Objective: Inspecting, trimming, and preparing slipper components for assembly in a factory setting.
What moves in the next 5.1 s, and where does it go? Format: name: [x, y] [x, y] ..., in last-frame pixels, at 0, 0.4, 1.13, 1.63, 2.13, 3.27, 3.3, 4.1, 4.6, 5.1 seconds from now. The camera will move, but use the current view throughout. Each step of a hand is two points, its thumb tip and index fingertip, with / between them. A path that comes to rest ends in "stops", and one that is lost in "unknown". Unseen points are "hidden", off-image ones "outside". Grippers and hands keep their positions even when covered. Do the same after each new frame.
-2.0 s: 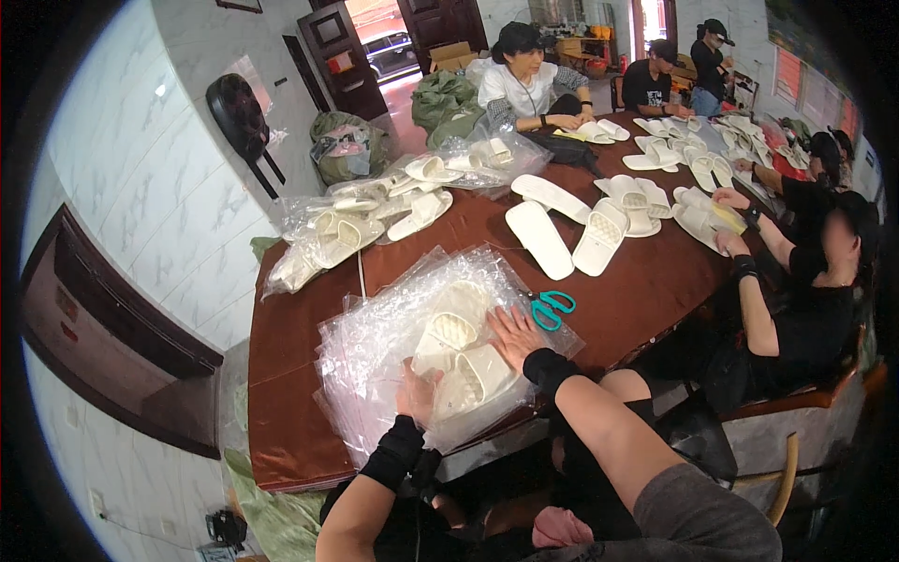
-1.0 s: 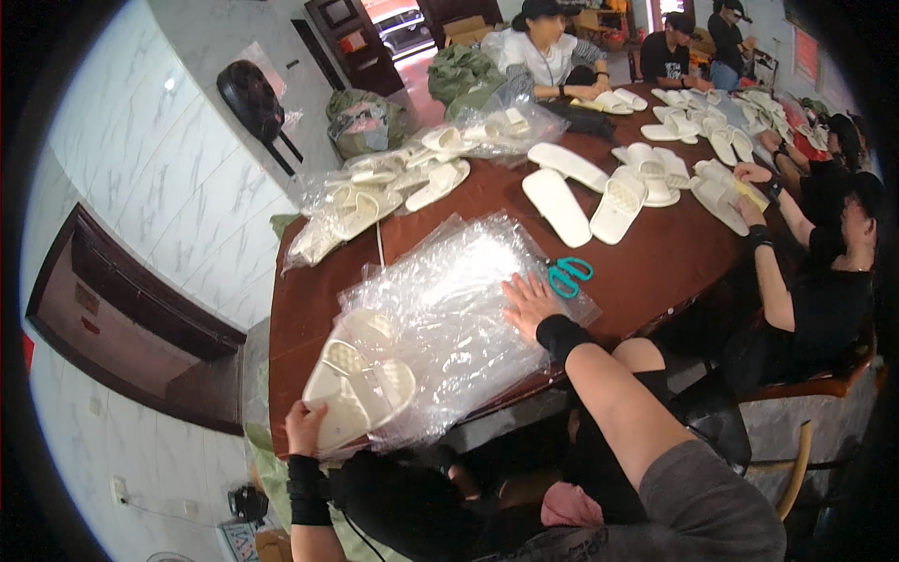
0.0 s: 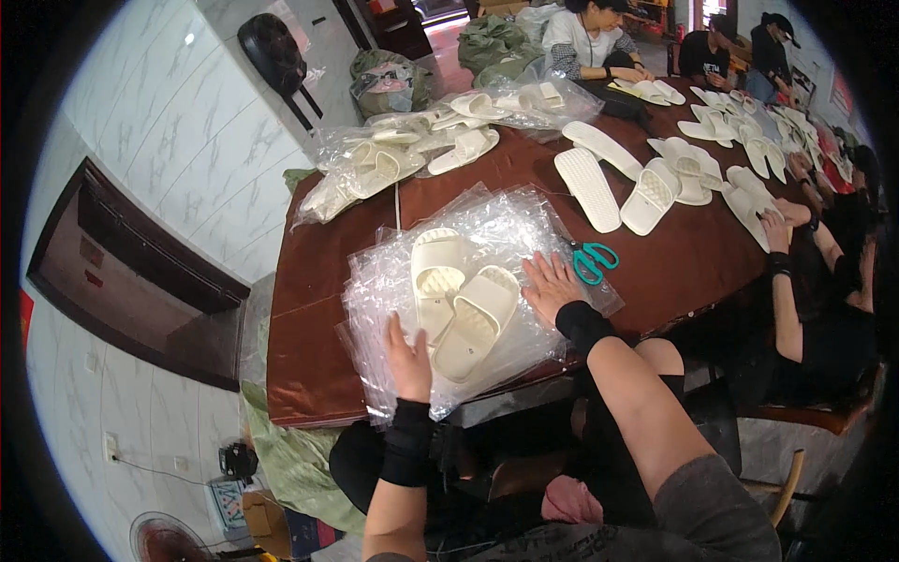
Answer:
teal-handled scissors: [590, 259] [590, 259] [597, 254] [562, 267] [464, 347] [501, 317] [508, 309] hidden hidden hidden
white slipper: [475, 323] [475, 323] [475, 323] [475, 323] [475, 323] [475, 323] [475, 323] [471, 338] [475, 291] [487, 313]
left hand: [422, 334]/[396, 316] [417, 340]/[399, 321] [411, 341]/[396, 324] [438, 303]/[440, 291] [441, 292]/[438, 291] [420, 300]/[422, 297] [414, 302]/[416, 298] [417, 352]/[403, 330] [427, 344]/[410, 324] [425, 351]/[409, 330]

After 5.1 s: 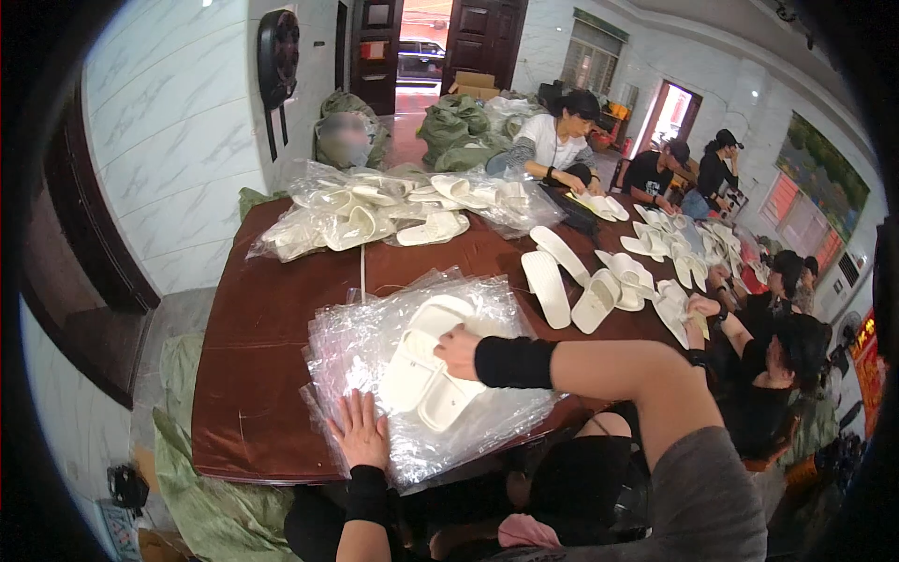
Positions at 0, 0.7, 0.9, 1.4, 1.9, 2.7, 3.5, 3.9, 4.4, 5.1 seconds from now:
white slipper: [419, 351] [419, 351] [419, 351] [419, 351] [419, 351] [438, 393] [515, 338] hidden hidden hidden
white slipper: [452, 389] [464, 326] [445, 311] [392, 349] [397, 364] [394, 375] [500, 292] hidden hidden hidden
clear plastic bag: hidden hidden hidden hidden hidden hidden hidden hidden [343, 219] [462, 219]
left hand: [383, 419]/[368, 396] [383, 418]/[367, 394] [384, 417]/[368, 394] [387, 417]/[369, 395] [386, 415]/[360, 391] [357, 373]/[341, 359] [365, 407]/[350, 381] [368, 410]/[352, 382] [377, 412]/[357, 386] [376, 402]/[357, 379]
right hand: [460, 365]/[464, 359] [494, 344]/[493, 340] [481, 318]/[481, 307] [428, 341]/[412, 327] [444, 355]/[429, 343] [458, 420]/[460, 366] [530, 326]/[530, 322] [576, 229]/[578, 218] [339, 264]/[329, 247] [484, 151]/[484, 152]

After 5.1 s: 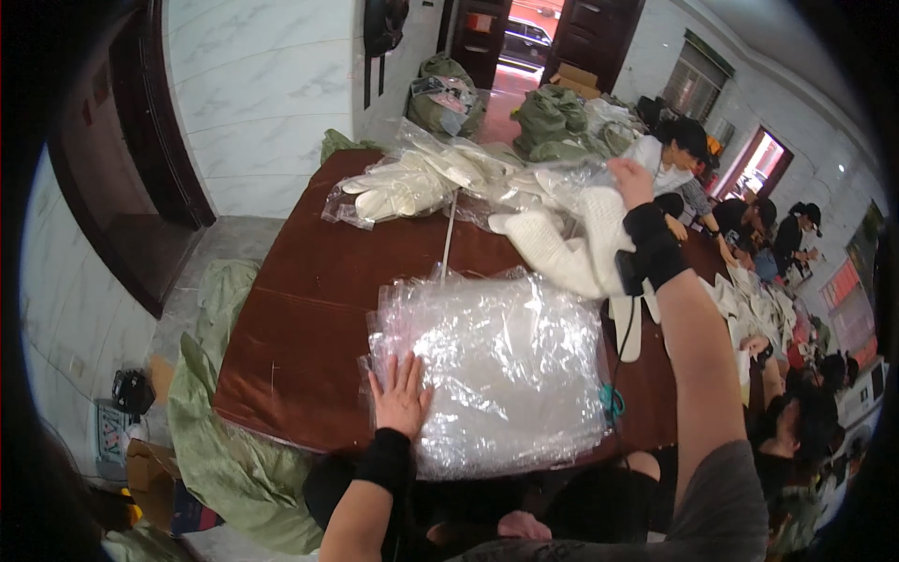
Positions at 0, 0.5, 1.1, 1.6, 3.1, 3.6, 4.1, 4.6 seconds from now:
white slipper: [551, 253] [536, 299] [478, 354] [478, 354] [481, 351] [459, 361] [414, 361] [467, 295]
white slipper: [604, 236] [554, 340] [472, 403] [472, 403] [472, 403] [479, 409] [430, 407] [491, 366]
clear plastic bag: [569, 225] [528, 334] [474, 385] [472, 387] [492, 388] [482, 395] [473, 395] [497, 407]
left hand: [430, 389]/[417, 360] [427, 385]/[416, 356] [415, 382]/[410, 358] [415, 408]/[411, 402] [486, 396]/[487, 376] [474, 394]/[469, 382] [403, 388]/[415, 377] [449, 373]/[457, 347]
right hand: [609, 162]/[607, 163] [481, 397]/[468, 369] [535, 382]/[540, 356] [529, 379]/[535, 353] [530, 374]/[540, 345] [528, 379]/[536, 352] stops

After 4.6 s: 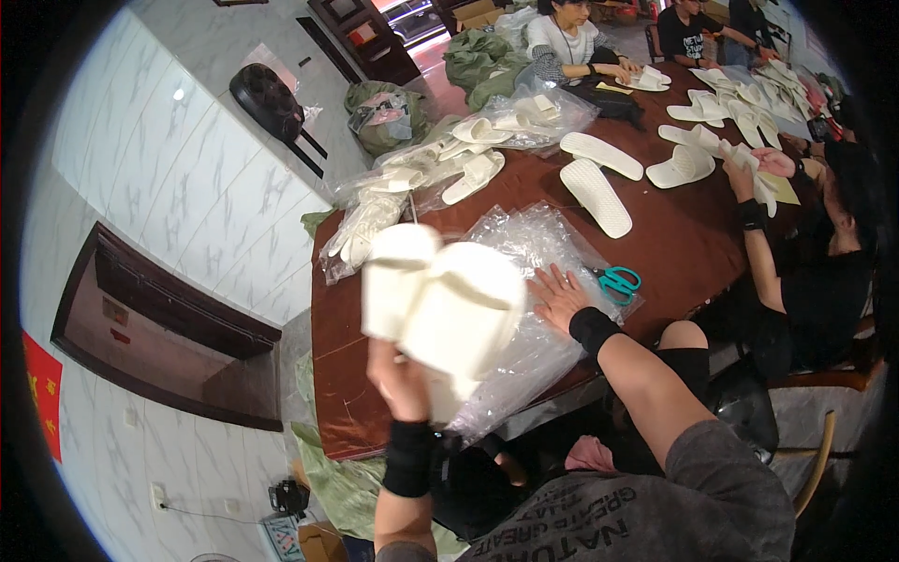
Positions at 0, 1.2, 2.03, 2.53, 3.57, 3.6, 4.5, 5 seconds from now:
teal-handled scissors: [615, 281] [627, 273] [496, 391] [574, 312] [645, 255] [644, 250] [646, 278] [646, 278]
white slipper: [396, 285] [452, 342] [452, 342] [452, 342] [452, 342] [452, 342] [464, 329] [435, 315]
white slipper: [461, 320] [486, 378] [486, 378] [486, 378] [486, 378] [486, 378] [495, 379] [490, 391]
left hand: [412, 346]/[402, 326] [466, 364]/[462, 362] [460, 363]/[455, 361] [406, 376]/[402, 375] [402, 486]/[393, 482] [390, 471]/[381, 465] [452, 375]/[429, 350] [421, 365]/[412, 357]
right hand: [538, 307]/[532, 281] [637, 283]/[639, 261] [495, 370]/[489, 386] [567, 298]/[567, 295] [645, 263]/[651, 242] [645, 258]/[650, 236] [513, 345]/[492, 351] [530, 400]/[517, 386]

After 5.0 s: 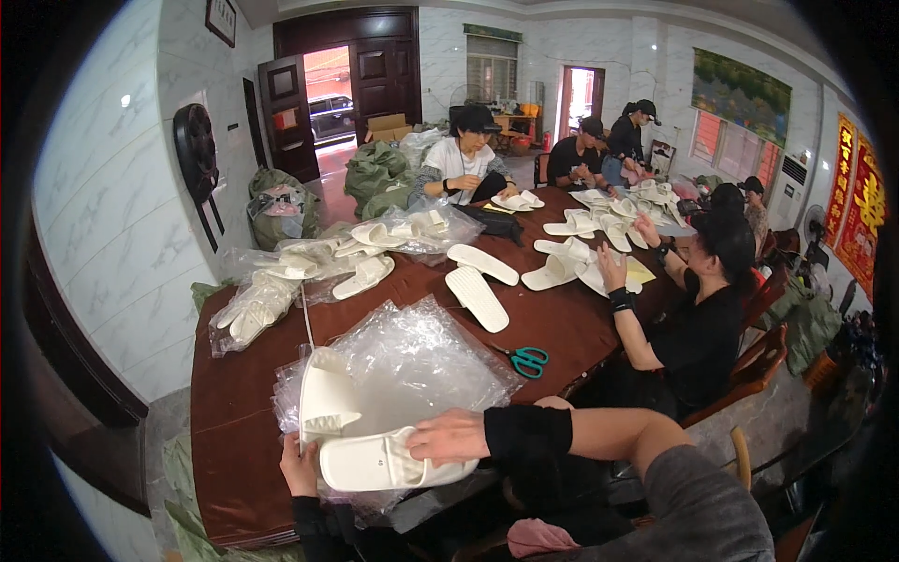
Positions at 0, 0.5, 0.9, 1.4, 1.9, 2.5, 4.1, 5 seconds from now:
white slipper: [324, 398] [342, 377] [335, 366] [467, 298] [521, 261] stops
white slipper: [393, 459] [375, 455] [379, 430] [494, 343] [546, 273] stops
white slipper: hidden hidden hidden hidden [244, 307] [244, 307] [357, 401] [381, 390]
white slipper: hidden hidden hidden hidden [259, 318] [259, 318] [400, 412] [418, 404]
clear plastic bag: hidden hidden hidden hidden [246, 314] [246, 314] [385, 401] [406, 402]
left hand: [313, 445]/[303, 436] [337, 439]/[330, 424] [349, 442]/[351, 436] [375, 460]/[362, 439] [382, 460]/[364, 438] [254, 353]/[251, 349] [295, 431]/[281, 417] [393, 448]/[367, 428]
right hand: [435, 466]/[419, 455] [384, 454]/[389, 441] [377, 422]/[379, 411] [490, 322]/[490, 307] [408, 395]/[391, 370] [408, 408]/[397, 385] [408, 402]/[399, 384] [435, 389]/[422, 373]

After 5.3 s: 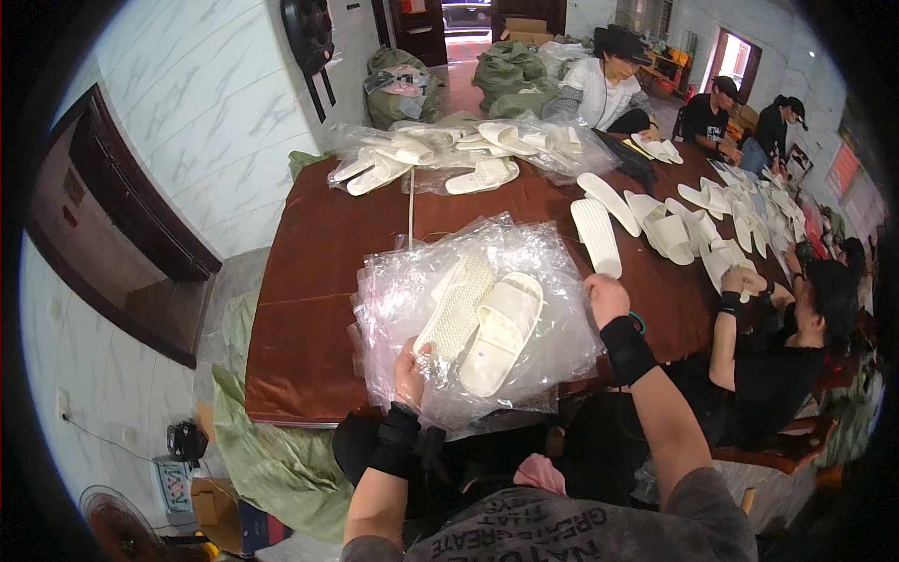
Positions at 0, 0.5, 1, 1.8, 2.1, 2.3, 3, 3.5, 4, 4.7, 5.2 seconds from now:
white slipper: [455, 305] [341, 352] [291, 372] [310, 373] stops
white slipper: [500, 332] [426, 355] [330, 338] stops
clear plastic bag: [506, 323] [482, 341] [482, 341] hidden hidden hidden hidden hidden hidden hidden hidden
stack of clear plastic bags: [471, 320] [471, 320] [471, 320] [478, 299] [473, 296] [470, 289] [460, 297] [457, 300] [465, 293] [468, 308] [546, 263]
left hand: [428, 347]/[430, 338] [294, 373]/[297, 364] [304, 406]/[272, 385] [461, 357]/[463, 335] [462, 341]/[456, 322] [470, 343]/[458, 323] [486, 372]/[477, 338] [492, 381]/[479, 352] [502, 388]/[490, 361] [404, 367]/[398, 348] [405, 376]/[406, 373]

